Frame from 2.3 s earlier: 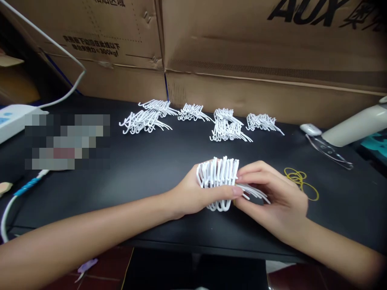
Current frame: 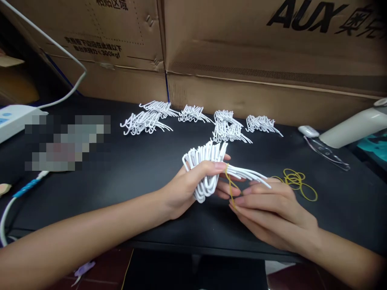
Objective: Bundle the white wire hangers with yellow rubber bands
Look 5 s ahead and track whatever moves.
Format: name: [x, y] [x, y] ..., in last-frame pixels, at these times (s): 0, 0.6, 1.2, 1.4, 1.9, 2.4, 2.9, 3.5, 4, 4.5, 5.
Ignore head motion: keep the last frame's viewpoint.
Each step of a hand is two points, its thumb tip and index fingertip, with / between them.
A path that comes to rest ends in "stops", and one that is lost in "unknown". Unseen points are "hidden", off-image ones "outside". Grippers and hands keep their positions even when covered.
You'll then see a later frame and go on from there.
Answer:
bundle of white wire hangers: [209, 169] [204, 164] [205, 162] [206, 162] [221, 181] [225, 188] [230, 191] [234, 197] [229, 184] [220, 182] [217, 178]
yellow rubber band: [230, 184] [222, 169] [227, 176] [235, 178] [250, 181] [251, 188] [257, 174] [282, 197] [249, 180] [213, 177] [205, 176]
left hand: [229, 165]/[232, 157] [223, 159]/[225, 153] [223, 160]/[224, 157] [225, 161]/[226, 161] [236, 187]/[244, 192] [240, 204]/[243, 197] [250, 214]/[242, 209] [256, 227]/[246, 214] [244, 214]/[237, 191] [229, 199]/[225, 186] [229, 194]/[218, 187]
right hand: [236, 202]/[232, 211] [228, 201]/[217, 181] [239, 227]/[231, 176] [291, 236]/[243, 171] [303, 165]/[244, 175] [278, 157]/[256, 177] [279, 165]/[255, 143] [269, 200]/[288, 165] [298, 182]/[251, 148] [210, 208]/[203, 164] [206, 186]/[202, 179]

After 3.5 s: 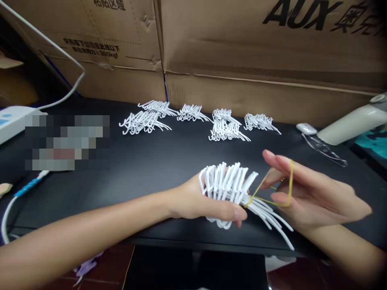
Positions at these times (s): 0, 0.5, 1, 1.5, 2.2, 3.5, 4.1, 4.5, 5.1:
bundle of white wire hangers: [230, 192] [226, 180] [217, 178] [215, 174] [224, 172] [225, 174] [233, 171] [236, 175] [240, 185]
yellow rubber band: [275, 190] [243, 174] [209, 172] [202, 172] [212, 175] [236, 174] [236, 165] [238, 173] [245, 183]
left hand: [250, 219]/[242, 208] [239, 208]/[233, 186] [226, 194]/[222, 182] [226, 190]/[216, 184] [237, 191]/[228, 170] [235, 182]/[235, 175] [239, 191]/[248, 181] [242, 192]/[250, 177] [245, 202]/[255, 188]
right hand: [263, 194]/[281, 158] [289, 174]/[245, 143] [207, 202]/[199, 159] [202, 182]/[199, 175] [233, 169]/[223, 148] [252, 175]/[244, 179] [251, 168]/[248, 170] [259, 149]/[253, 145] [240, 170]/[232, 162]

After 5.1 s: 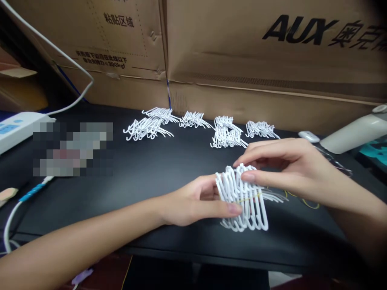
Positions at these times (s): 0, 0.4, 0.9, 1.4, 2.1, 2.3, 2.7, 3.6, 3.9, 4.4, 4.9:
bundle of white wire hangers: [243, 198] [244, 194] [241, 191] [244, 194] [240, 199] [239, 198] [242, 188] [242, 196] [239, 187] [240, 179] [238, 178]
yellow rubber band: [248, 197] [247, 202] [245, 204] [249, 205] [249, 199] [248, 198] [246, 189] [228, 184] [230, 174] [230, 177] [226, 179]
left hand: [248, 216]/[259, 201] [243, 219]/[253, 195] [240, 215]/[251, 190] [247, 216]/[247, 186] [244, 204]/[230, 181] [245, 203]/[232, 182] [242, 188]/[243, 185] [243, 214]/[234, 185] [245, 214]/[238, 191] [243, 211]/[232, 190] [239, 208]/[229, 182]
right hand: [243, 183]/[235, 174] [247, 190]/[244, 173] [250, 203]/[246, 180] [244, 203]/[258, 182] [235, 185]/[236, 172] [232, 185]/[238, 182] [239, 164]/[243, 168] [229, 183]/[234, 181] [234, 173]/[234, 171] [236, 197]/[239, 172] [232, 185]/[239, 176]

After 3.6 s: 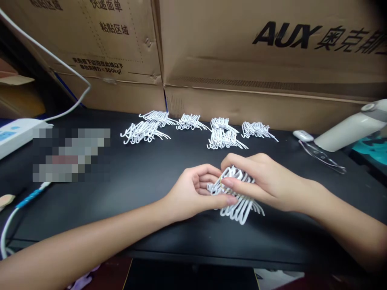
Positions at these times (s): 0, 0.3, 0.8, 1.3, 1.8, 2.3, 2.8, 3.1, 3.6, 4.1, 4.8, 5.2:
bundle of white wire hangers: [236, 195] [233, 186] [234, 179] [232, 178] [230, 172] [230, 169] [229, 170] [232, 176] [231, 174] stops
yellow rubber band: [223, 184] [225, 174] [224, 177] [221, 179] [220, 171] [221, 169] [223, 169] [227, 178] [229, 176] [231, 178] [230, 179] [229, 175]
left hand: [237, 212]/[229, 185] [239, 213]/[233, 190] [237, 210]/[227, 189] [233, 207]/[224, 182] [225, 185]/[216, 160] [224, 178]/[214, 161] [224, 179]/[213, 158] [228, 188]/[219, 159] [227, 185]/[217, 158] stops
right hand: [223, 183]/[229, 180] [228, 173]/[229, 171] [229, 196]/[233, 172] [226, 185]/[232, 176] [228, 189]/[228, 174] [231, 181]/[235, 168] [231, 186]/[227, 169] [238, 203]/[227, 180] [240, 196]/[231, 177] [242, 196]/[234, 181] [243, 193]/[231, 184] [240, 191]/[235, 182]

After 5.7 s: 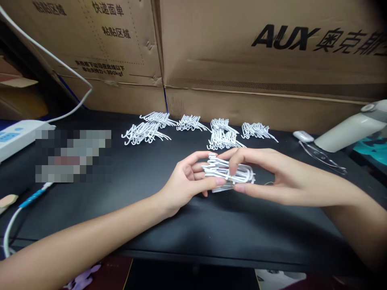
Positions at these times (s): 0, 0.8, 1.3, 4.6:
bundle of white wire hangers: [229, 172] [226, 172] [246, 150] [280, 139]
yellow rubber band: [228, 176] [224, 170] [243, 139] hidden
left hand: [226, 181]/[217, 158] [224, 180]/[212, 162] [225, 179]/[219, 159] [217, 165]/[215, 169]
right hand: [240, 192]/[231, 181] [233, 193]/[225, 175] [251, 156]/[251, 131] [269, 130]/[276, 135]

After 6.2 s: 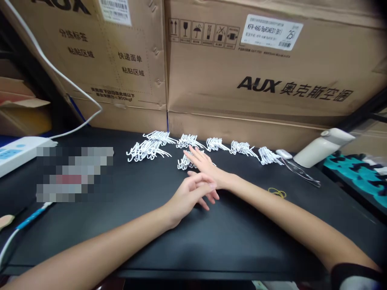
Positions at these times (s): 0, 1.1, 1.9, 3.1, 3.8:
bundle of white wire hangers: [270, 156] [270, 156] [270, 156] [251, 151] [248, 149]
bundle of white wire hangers: [242, 148] [238, 148] [237, 166] [228, 165] [224, 164]
right hand: [190, 172]/[184, 151] [235, 144]/[234, 143] [234, 162]/[230, 157] [246, 153]/[251, 146] [223, 168]/[220, 156]

